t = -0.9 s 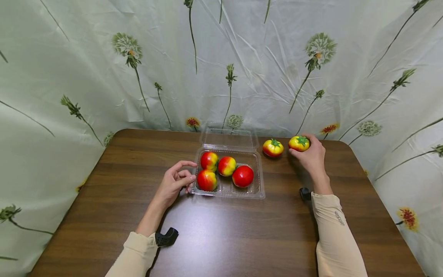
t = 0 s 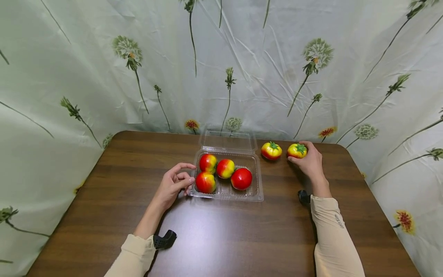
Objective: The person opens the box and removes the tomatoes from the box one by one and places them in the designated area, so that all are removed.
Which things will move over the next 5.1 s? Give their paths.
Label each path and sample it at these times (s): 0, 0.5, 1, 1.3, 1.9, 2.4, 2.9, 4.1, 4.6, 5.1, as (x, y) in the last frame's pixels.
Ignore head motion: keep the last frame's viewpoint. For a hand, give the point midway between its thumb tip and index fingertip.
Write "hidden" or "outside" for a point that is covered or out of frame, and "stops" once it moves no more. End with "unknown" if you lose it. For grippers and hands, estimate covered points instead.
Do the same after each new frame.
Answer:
right hand: (295, 151) (295, 150) (295, 148) (295, 147) (293, 149) (279, 153) (267, 158) (239, 176) (235, 182) (235, 182)

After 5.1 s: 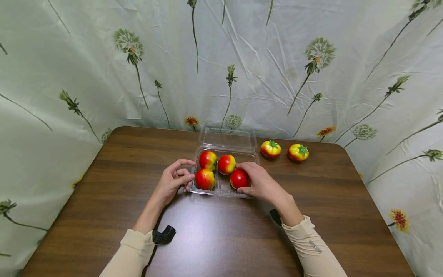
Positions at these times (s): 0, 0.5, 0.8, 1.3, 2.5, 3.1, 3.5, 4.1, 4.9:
red and yellow tomato: (239, 179) (242, 178) (243, 178) (246, 173) (254, 162) (265, 153) (274, 148) (285, 146) (300, 145)
right hand: (235, 179) (237, 179) (239, 179) (242, 173) (252, 160) (263, 151) (275, 147) (284, 145) (299, 143)

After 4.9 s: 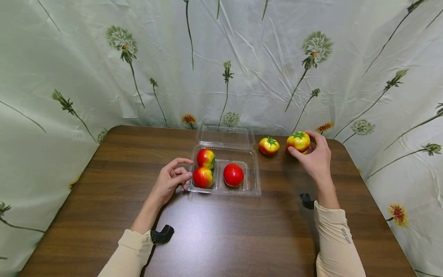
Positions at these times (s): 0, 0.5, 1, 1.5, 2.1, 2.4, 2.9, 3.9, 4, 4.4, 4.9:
red and yellow tomato: (298, 142) (313, 142) (322, 145) (324, 148) (321, 152) stops
right hand: (297, 140) (313, 140) (322, 142) (324, 146) (322, 150) (322, 150) (322, 149) (324, 149) (325, 149) (327, 146) (326, 141)

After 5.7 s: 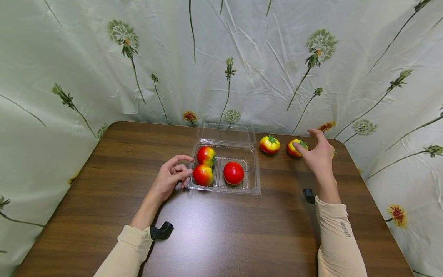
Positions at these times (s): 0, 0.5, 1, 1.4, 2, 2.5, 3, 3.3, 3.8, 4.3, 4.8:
red and yellow tomato: (234, 172) (234, 172) (234, 172) (234, 172) (234, 172) (234, 172) (232, 173) (232, 172) (232, 167) (235, 163) (238, 159)
right hand: (301, 137) (275, 142) (258, 149) (249, 155) (238, 167) (231, 170) (228, 173) (228, 173) (228, 168) (230, 163) (232, 160)

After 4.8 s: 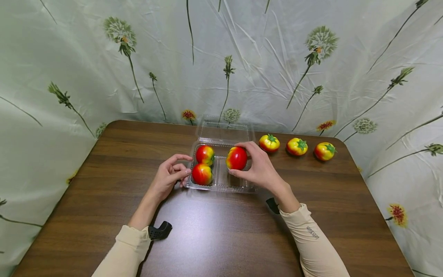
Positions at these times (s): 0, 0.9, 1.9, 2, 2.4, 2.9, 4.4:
red and yellow tomato: (237, 158) (249, 152) (270, 154) (271, 155) (273, 159) (272, 162) (276, 166)
right hand: (231, 159) (244, 152) (266, 153) (268, 154) (271, 158) stops

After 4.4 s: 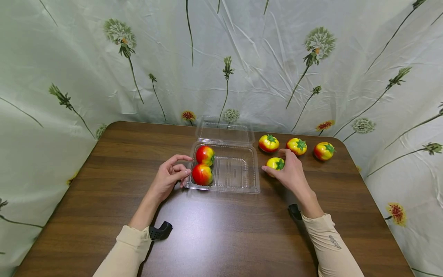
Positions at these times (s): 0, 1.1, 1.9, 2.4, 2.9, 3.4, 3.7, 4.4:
right hand: (271, 160) (273, 156) (262, 155) (239, 156) (219, 158) (207, 163) (203, 169) (199, 174)

